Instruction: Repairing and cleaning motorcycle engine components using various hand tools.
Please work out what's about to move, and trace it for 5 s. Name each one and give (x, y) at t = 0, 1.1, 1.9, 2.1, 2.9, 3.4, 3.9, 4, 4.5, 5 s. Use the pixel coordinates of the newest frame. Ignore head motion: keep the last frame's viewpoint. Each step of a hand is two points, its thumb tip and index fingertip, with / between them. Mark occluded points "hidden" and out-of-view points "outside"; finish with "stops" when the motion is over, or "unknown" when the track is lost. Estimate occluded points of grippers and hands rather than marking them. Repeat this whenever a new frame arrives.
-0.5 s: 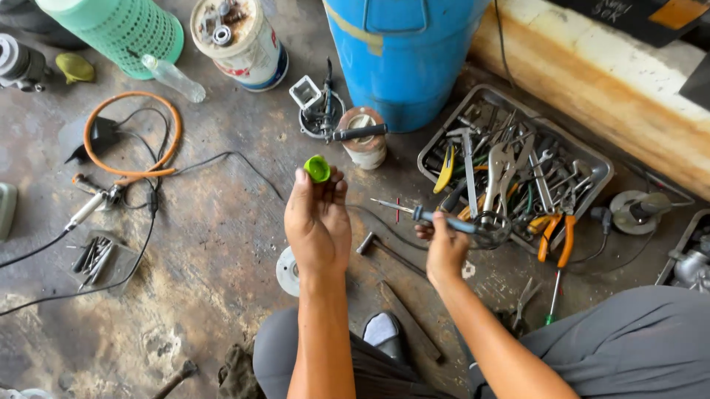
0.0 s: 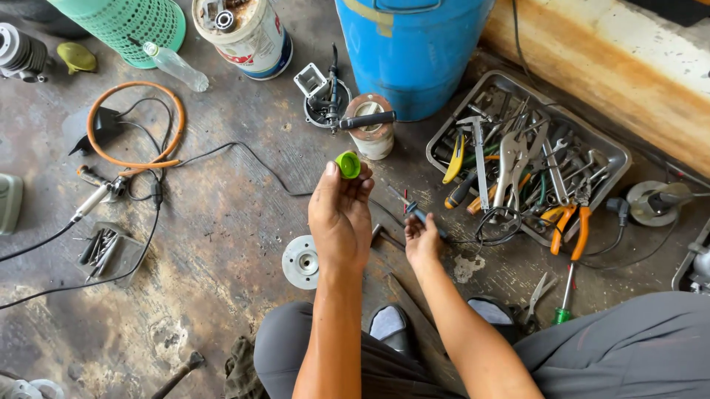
green plastic bottle cap: (348, 165) (345, 175) (415, 215) (428, 223) (440, 226) stops
blue-handled soldering iron: (420, 216) (463, 268) stops
thin red straw: (406, 199) (403, 207) (589, 266) (615, 305) (552, 328) (547, 317) (551, 321) (551, 318) (553, 303) hidden
left hand: (328, 167)/(349, 160) (327, 177)/(345, 170) (387, 215)/(426, 198) (403, 224)/(439, 204) (415, 230)/(447, 210) (420, 232)/(445, 209) (420, 231)/(441, 208) (420, 231)/(442, 208) (426, 233)/(442, 210) (437, 240)/(444, 212)
right hand: (435, 212)/(420, 216) (401, 219)/(405, 220) (502, 236)/(507, 212) (499, 243)/(503, 231) (464, 254)/(475, 244) (468, 254)/(479, 241) (465, 251)/(480, 239) (462, 252)/(475, 243) (461, 246)/(464, 233) (463, 245)/(466, 237)

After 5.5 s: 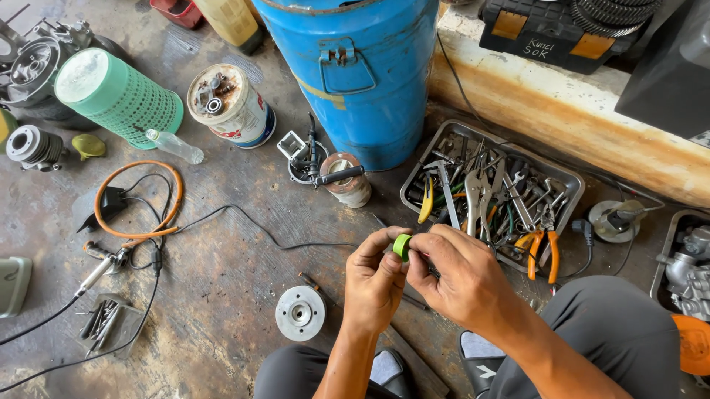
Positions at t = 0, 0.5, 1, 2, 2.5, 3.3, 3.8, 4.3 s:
green plastic bottle cap: (402, 247) (417, 258) (410, 258) (394, 247) (392, 252) (395, 253) (397, 252) (388, 244)
thin red straw: hidden hidden (443, 252) (409, 259) (397, 255) (387, 255) (384, 258) (382, 246)
left hand: (397, 256)/(403, 234) (426, 271)/(411, 243) (420, 272)/(404, 243) (378, 253)/(396, 232) (401, 270)/(387, 239) (403, 267)/(389, 243) (407, 267)/(387, 243) (397, 260)/(379, 233)
right hand: (412, 255)/(411, 247) (428, 262)/(417, 253) (442, 261)/(424, 251) (416, 264)/(415, 252) (417, 264)/(416, 248) (418, 246)/(415, 241) (415, 250)/(413, 244) (419, 260)/(414, 218)

